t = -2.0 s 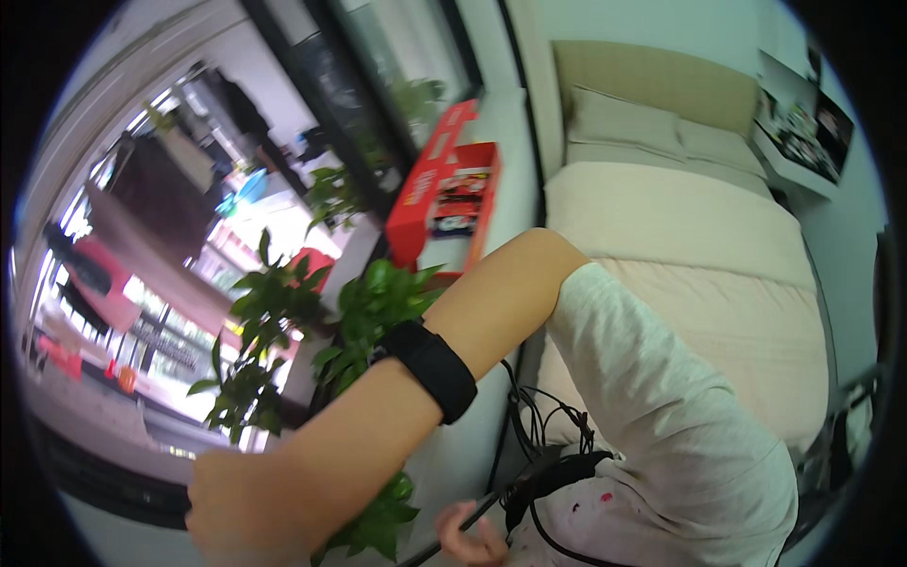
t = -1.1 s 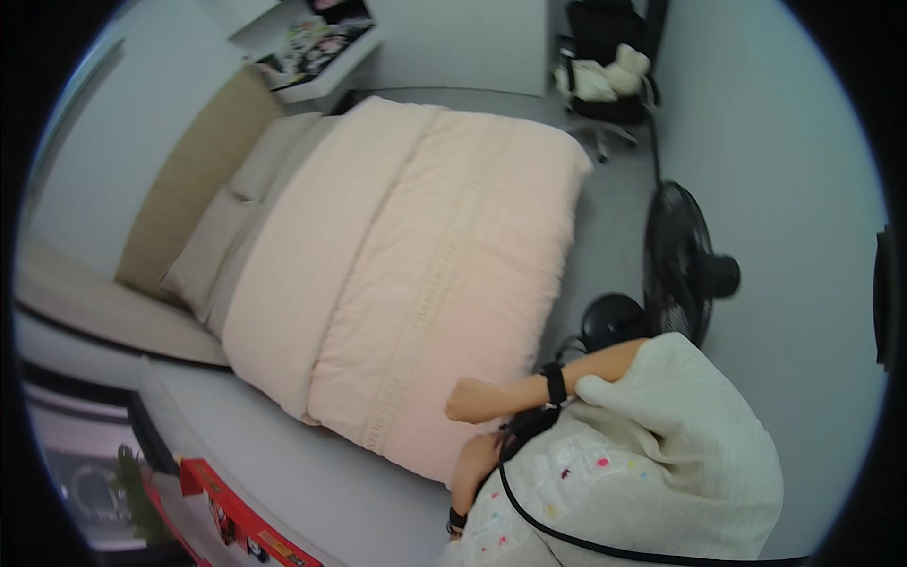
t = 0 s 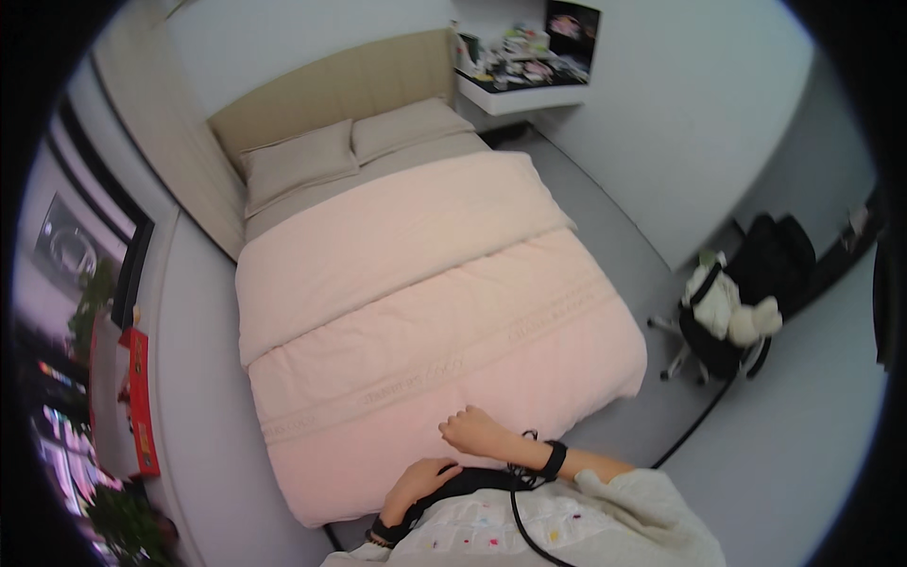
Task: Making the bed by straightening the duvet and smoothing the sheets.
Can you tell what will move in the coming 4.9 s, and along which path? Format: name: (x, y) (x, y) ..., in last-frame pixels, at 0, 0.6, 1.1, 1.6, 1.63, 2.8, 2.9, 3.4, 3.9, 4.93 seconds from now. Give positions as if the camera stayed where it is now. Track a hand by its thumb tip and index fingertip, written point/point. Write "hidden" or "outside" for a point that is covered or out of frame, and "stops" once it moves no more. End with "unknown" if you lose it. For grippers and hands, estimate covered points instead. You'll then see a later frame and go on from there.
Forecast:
white remote control: hidden hidden hidden (509, 75) (509, 75) (509, 75) (509, 75) (509, 75) (505, 83) (501, 42)
left hand: (461, 467)/(455, 465) (540, 423)/(543, 414) (681, 376)/(681, 374) (700, 317)/(701, 315) (700, 311)/(700, 310) (550, 180)/(552, 186) (539, 195)/(540, 199) (511, 157)/(512, 161) (570, 163)/(570, 168) (564, 176)/(563, 180)
right hand: (449, 439)/(452, 434) (636, 346)/(636, 351) (769, 352)/(767, 355) (756, 282)/(755, 286) (753, 277)/(752, 282) (616, 96)/(618, 99) (597, 88)/(599, 91) (538, 77)/(538, 78) (503, 88)/(505, 86) (498, 45)/(496, 43)

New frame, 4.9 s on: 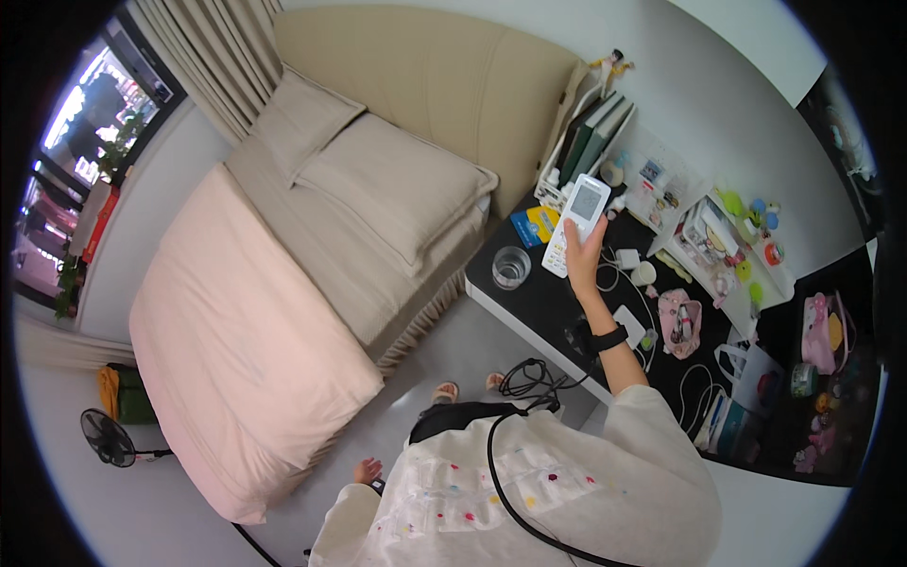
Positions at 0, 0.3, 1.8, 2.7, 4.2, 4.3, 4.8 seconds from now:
white remote control: (575, 225) (459, 214) (586, 281) (566, 280) (492, 303) stops
left hand: (368, 457)/(373, 454) (370, 451)/(375, 450) (367, 440)/(369, 440) (409, 494)/(413, 492) (297, 388)/(305, 380) (269, 386)/(278, 376) (274, 395)/(276, 391)
right hand: (568, 223)/(584, 209) (478, 205)/(460, 170) (567, 283)/(595, 245) (561, 280)/(578, 256) (405, 395)/(405, 391) (364, 404)/(359, 401) (371, 384)/(369, 379)

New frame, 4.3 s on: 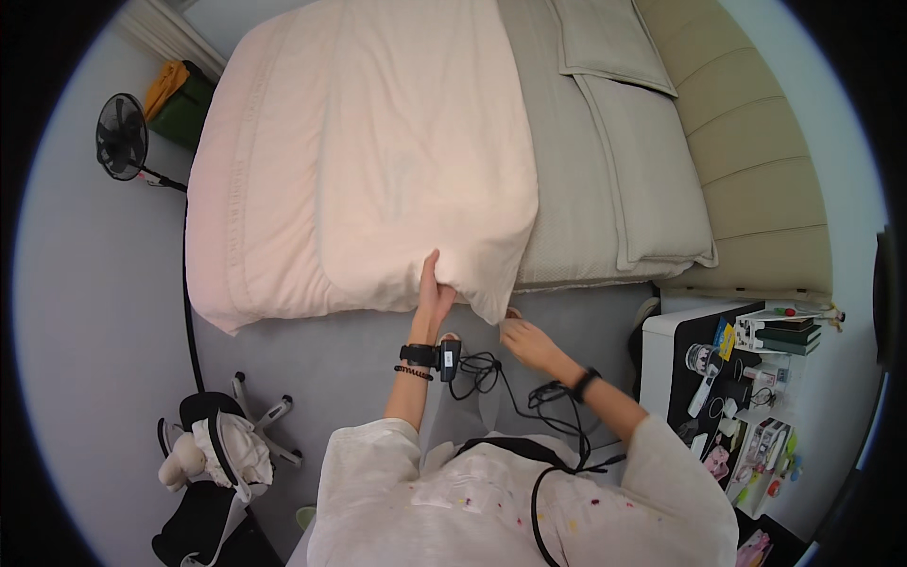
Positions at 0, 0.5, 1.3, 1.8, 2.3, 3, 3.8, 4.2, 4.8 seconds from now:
pink duvet: (366, 163) (390, 152) (391, 154) (363, 174) (363, 174) (363, 174) (357, 158) (353, 164) (333, 177)
left hand: (440, 251)/(454, 245) (453, 276)/(447, 264) (375, 335)/(375, 333) (348, 369)/(353, 363) (383, 421)/(386, 414) (312, 392)/(316, 389) (357, 282)/(347, 281) (374, 293)/(371, 287) (371, 282)/(373, 281)
right hand: (516, 349)/(512, 341) (522, 326)/(519, 316) (546, 338)/(544, 331) (547, 359)/(543, 356) (580, 318)/(580, 317) (471, 340)/(478, 343) (522, 343)/(527, 351) (478, 300)/(483, 305) (444, 371)/(449, 378)

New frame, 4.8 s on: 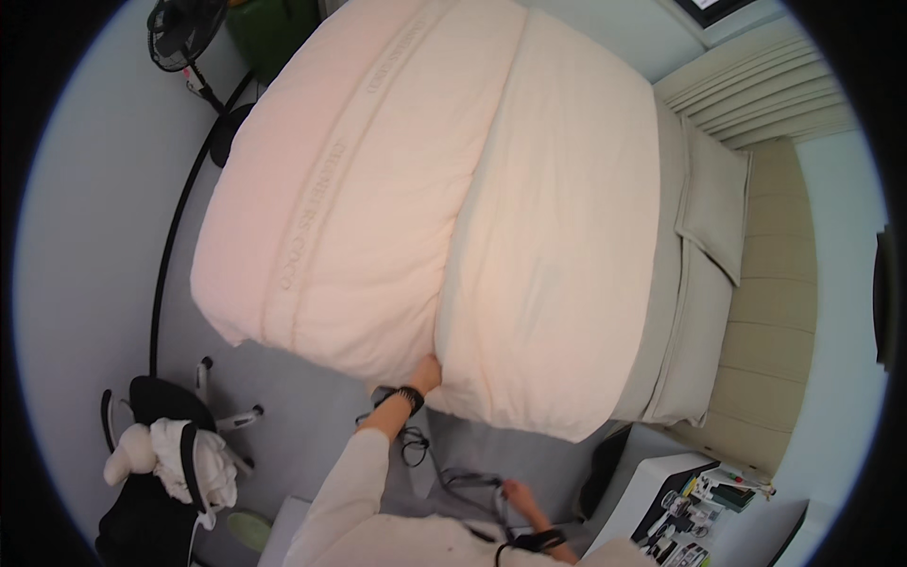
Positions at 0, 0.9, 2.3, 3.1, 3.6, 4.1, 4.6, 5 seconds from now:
pink duvet: (439, 213) (460, 214) (479, 184) (479, 184) (479, 184) (450, 180) (427, 187) (426, 221)
left hand: (453, 366)/(453, 365) (449, 409)/(456, 400) (371, 401)/(368, 409) (247, 350)/(251, 354) (237, 357)/(239, 364) (231, 276)/(220, 268) (215, 284)/(209, 287) (216, 298)/(212, 308)
right hand: (507, 485)/(505, 488) (499, 501)/(492, 501) (538, 481)/(533, 482) (439, 383)/(444, 384) (382, 362)/(391, 363) (424, 280)/(440, 256) (269, 356)/(266, 336) (454, 275)/(476, 261)

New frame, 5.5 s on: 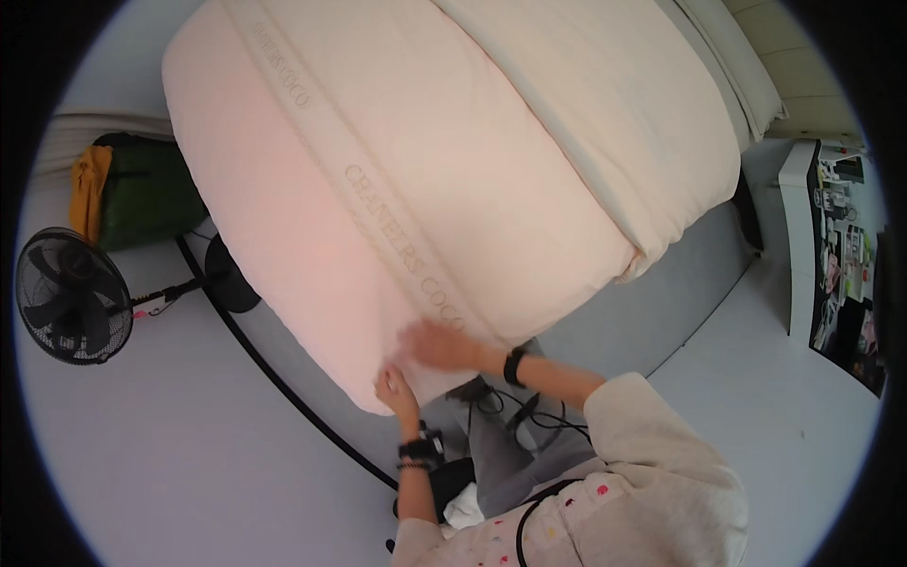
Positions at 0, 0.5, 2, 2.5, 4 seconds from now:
pink duvet: (446, 177) (454, 199) (455, 198) (449, 196) (460, 125)
left hand: (393, 366)/(398, 370) (400, 325)/(370, 310) (472, 398)/(481, 380) (411, 296)/(401, 268) (429, 422)/(429, 415)
right hand: (430, 352)/(414, 339) (602, 234)/(617, 220) (493, 222)/(481, 203) (533, 373)/(512, 360) (575, 366)/(578, 369)

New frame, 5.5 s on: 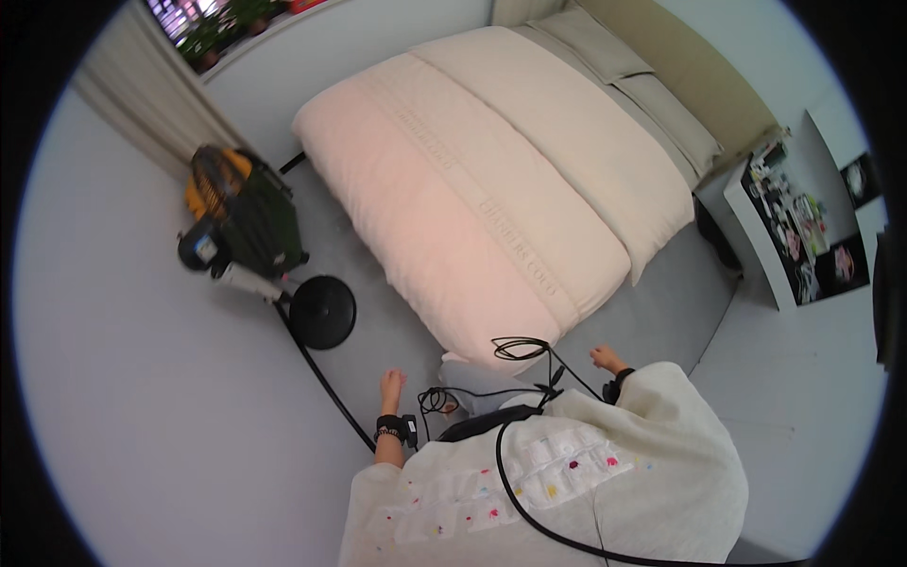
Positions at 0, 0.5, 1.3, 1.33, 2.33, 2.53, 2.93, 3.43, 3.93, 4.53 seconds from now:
pink duvet: (503, 191) (487, 183) (480, 185) (484, 185) (489, 172) (501, 209) (501, 209) (464, 136) (458, 153) (446, 154)
left hand: (399, 369)/(402, 368) (394, 269)/(386, 265) (356, 255)/(350, 267) (358, 256)/(352, 268) (369, 233)/(366, 241) (386, 203)/(381, 211) (350, 168)/(349, 175) (329, 189)/(331, 202) (315, 194)/(314, 205) (322, 198)/(328, 208)
right hand: (586, 351)/(588, 357) (548, 232)/(556, 222) (481, 195)/(481, 180) (495, 187)/(497, 172) (424, 303)/(424, 310) (433, 297)/(429, 311) (396, 248)/(399, 262) (472, 155)/(484, 149) (379, 171)/(382, 158) (390, 124)/(403, 116)

